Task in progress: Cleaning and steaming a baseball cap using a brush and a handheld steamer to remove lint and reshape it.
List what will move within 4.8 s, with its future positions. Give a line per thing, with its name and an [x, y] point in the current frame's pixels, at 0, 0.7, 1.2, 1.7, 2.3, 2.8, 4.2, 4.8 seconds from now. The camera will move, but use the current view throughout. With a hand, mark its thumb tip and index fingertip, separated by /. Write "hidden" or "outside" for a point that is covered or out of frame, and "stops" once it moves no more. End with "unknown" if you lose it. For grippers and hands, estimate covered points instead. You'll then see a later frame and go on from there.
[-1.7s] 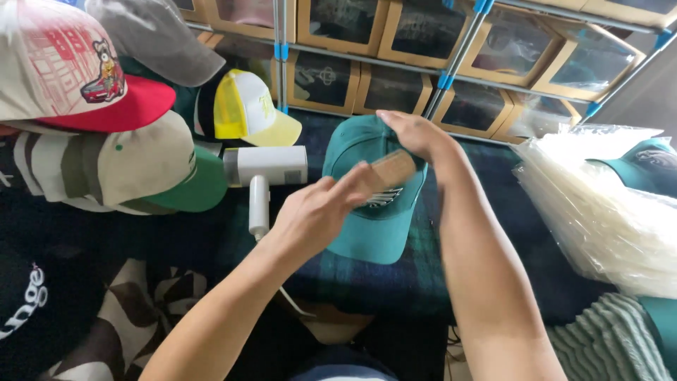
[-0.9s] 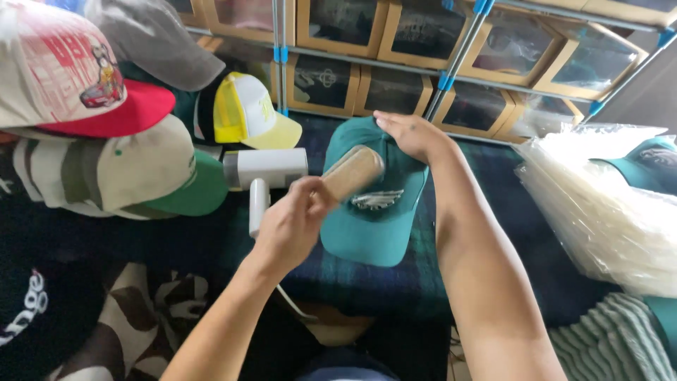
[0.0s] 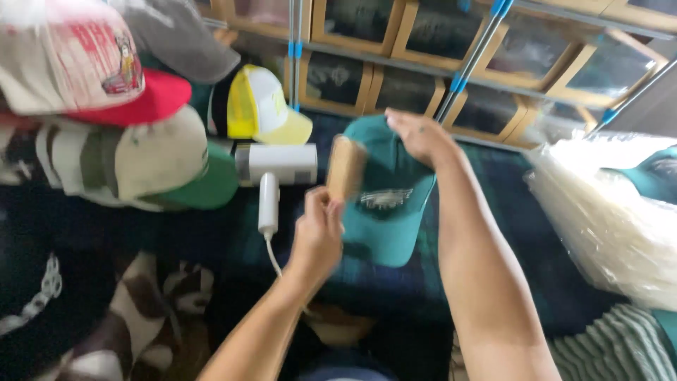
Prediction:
wooden cleaning brush: [343, 180] [327, 177] [321, 171] [379, 142] [321, 203] [398, 172] [382, 223] [334, 261]
left hand: [343, 198]/[332, 196] [329, 185]/[324, 175] [321, 180]/[320, 174] [367, 162]/[363, 140] [326, 208]/[321, 195] [373, 195]/[370, 170] [346, 248]/[344, 246] [337, 257]/[346, 254]
right hand: [394, 114]/[387, 113] [391, 116]/[387, 118] [395, 119]/[389, 116] [405, 111]/[400, 120] [413, 112]/[403, 123] [408, 117]/[406, 123] [405, 236]/[411, 237] [358, 254]/[372, 254]

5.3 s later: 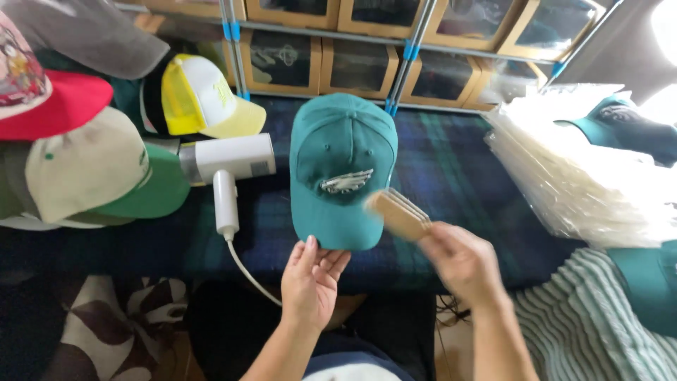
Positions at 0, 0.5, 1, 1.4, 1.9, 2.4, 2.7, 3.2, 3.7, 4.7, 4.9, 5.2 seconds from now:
teal baseball cap with eagle logo: [343, 171] [342, 166] [345, 165] [344, 169] [342, 174] [346, 166] [346, 169] [344, 168] [344, 162] [346, 163] [346, 163] [343, 157]
wooden cleaning brush: [406, 219] [460, 162] [419, 126] [408, 137] [368, 114] [402, 157] [406, 174] [392, 113] [405, 162] [350, 80] [333, 45] [319, 80]
left hand: [311, 237]/[315, 243] [305, 238]/[309, 253] [311, 153]/[300, 118] [316, 137]/[302, 108] [324, 116]/[323, 98] [309, 112]/[306, 91] [308, 112]/[305, 91] [304, 114]/[301, 97] [302, 116]/[300, 105] [357, 119]/[345, 92] [326, 88]/[318, 52] [307, 89]/[309, 73]
right hand: [421, 235]/[423, 223] [458, 193]/[460, 181] [421, 159]/[418, 159] [420, 163]/[409, 168] [402, 147]/[398, 127] [414, 169]/[406, 160] [420, 186]/[411, 178] [404, 128]/[397, 130] [415, 182]/[408, 175] [381, 132]/[387, 109] [350, 145]/[353, 114] [350, 159]/[352, 137]

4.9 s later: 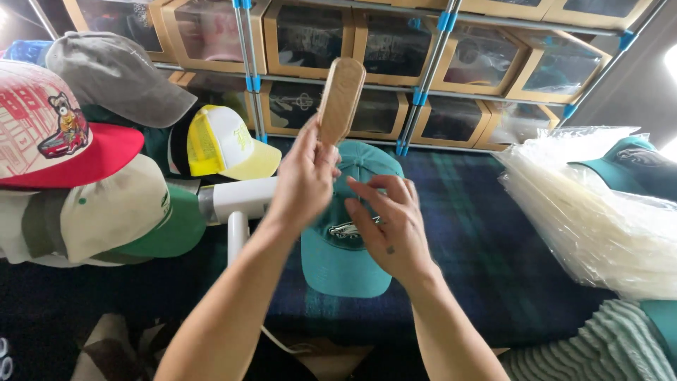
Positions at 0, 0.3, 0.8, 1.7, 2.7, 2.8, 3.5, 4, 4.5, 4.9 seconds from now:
wooden cleaning brush: [337, 111] [327, 136] [342, 139] [354, 127] [299, 183] [285, 202] [319, 128] [316, 137] [285, 225] [284, 245]
left hand: [331, 150]/[324, 117] [315, 147]/[317, 131] [340, 141]/[329, 151] [322, 134]/[321, 147] [286, 211]/[285, 192] [279, 214]/[280, 194] [307, 147]/[308, 152] [307, 143]/[306, 147] [286, 245]/[277, 218] [284, 271]/[275, 246]
right hand: [354, 204]/[356, 174] [355, 214]/[357, 194] [356, 210]/[355, 195] [375, 146]/[366, 142] [374, 148]/[366, 145] [375, 150]/[370, 148] [403, 160]/[393, 156] [402, 160]/[397, 161] [381, 152]/[371, 146] [394, 162]/[386, 165]

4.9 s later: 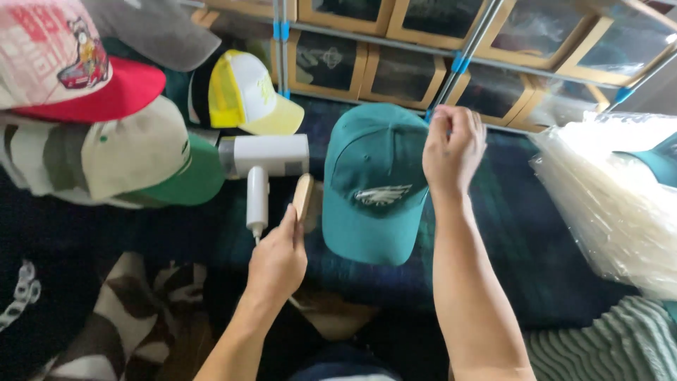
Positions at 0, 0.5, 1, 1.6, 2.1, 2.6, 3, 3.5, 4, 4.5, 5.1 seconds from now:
teal baseball cap with eagle logo: [376, 184] [376, 184] [376, 184] [375, 184] [369, 192] [373, 192] [373, 187] [374, 188] [381, 151] [377, 110] [400, 86]
wooden cleaning brush: [304, 206] [342, 220] [326, 246] [358, 233] [405, 135] [427, 182] [452, 189] [452, 195] stops
left hand: [301, 233]/[293, 206] [343, 292]/[331, 259] [294, 248]/[324, 231] [332, 251]/[345, 247] [331, 252]/[340, 257] [345, 153]/[334, 128] [321, 147]/[325, 128] [319, 157]/[319, 146] [327, 121]/[318, 119] [341, 81]/[336, 89] [346, 68]/[349, 61]
right hand: [429, 129]/[419, 131] [347, 262]/[336, 248] [360, 266]/[352, 238] [401, 242]/[400, 227] [427, 168]/[428, 168] [435, 176]/[427, 190] [456, 202]/[459, 198] [435, 166]/[408, 164] [440, 137]/[423, 135] [422, 91]/[417, 95] [458, 86]/[441, 81]

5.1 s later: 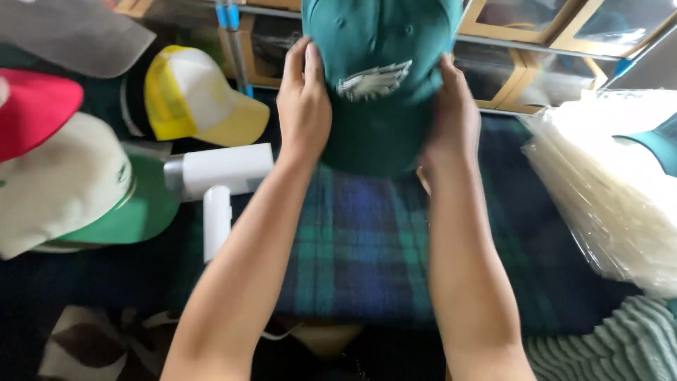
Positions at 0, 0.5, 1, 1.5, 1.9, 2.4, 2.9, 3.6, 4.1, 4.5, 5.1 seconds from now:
teal baseball cap with eagle logo: [378, 79] [357, 254] [351, 222] [367, 228] [372, 216] [364, 221] [353, 228] [354, 230] [359, 225] [359, 230] [365, 219]
wooden cleaning brush: [423, 180] [423, 180] [423, 180] [505, 179] [323, 256] [320, 224] [356, 183] [361, 187] [332, 219] [356, 177] [326, 230]
left hand: [308, 63]/[313, 51] [276, 249]/[319, 249] [296, 242]/[293, 226] [319, 254]/[308, 228] [322, 259]/[306, 232] stops
right hand: [448, 78]/[428, 71] [385, 170]/[376, 188] [445, 223]/[457, 213] [485, 232]/[498, 201] [356, 257]/[353, 243] [348, 237]/[352, 227] [362, 218]/[379, 216] [363, 221]/[383, 223] [358, 229]/[376, 231] [361, 205]/[383, 207] [353, 231]/[371, 227]

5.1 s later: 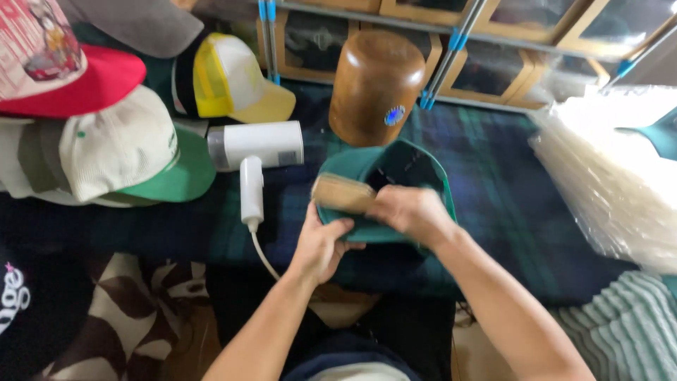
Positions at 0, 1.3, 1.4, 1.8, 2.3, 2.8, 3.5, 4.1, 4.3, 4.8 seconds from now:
teal baseball cap with eagle logo: [387, 188] [375, 194] [393, 186] [393, 186] [381, 200] [395, 193] [382, 184] [377, 180] stops
wooden cleaning brush: [351, 197] [369, 146] [342, 208] [350, 204] [390, 155] [358, 205] [395, 164] [402, 230] [373, 246] [381, 232]
left hand: [352, 223]/[336, 199] [353, 224]/[334, 195] [354, 225]/[335, 195] [357, 227]/[340, 199] [355, 225]/[338, 196] [357, 226]/[340, 195] [355, 223]/[333, 195] [334, 199]/[339, 181] [335, 200]/[342, 195] [326, 201]/[333, 206]
right hand: [375, 199]/[392, 196] [375, 181]/[395, 180] [368, 198]/[381, 197] [379, 204]/[397, 205] [386, 186]/[409, 190] [384, 204]/[398, 208] [404, 189]/[418, 197] [412, 257]/[417, 240] [399, 265]/[401, 247] [411, 253]/[411, 240]

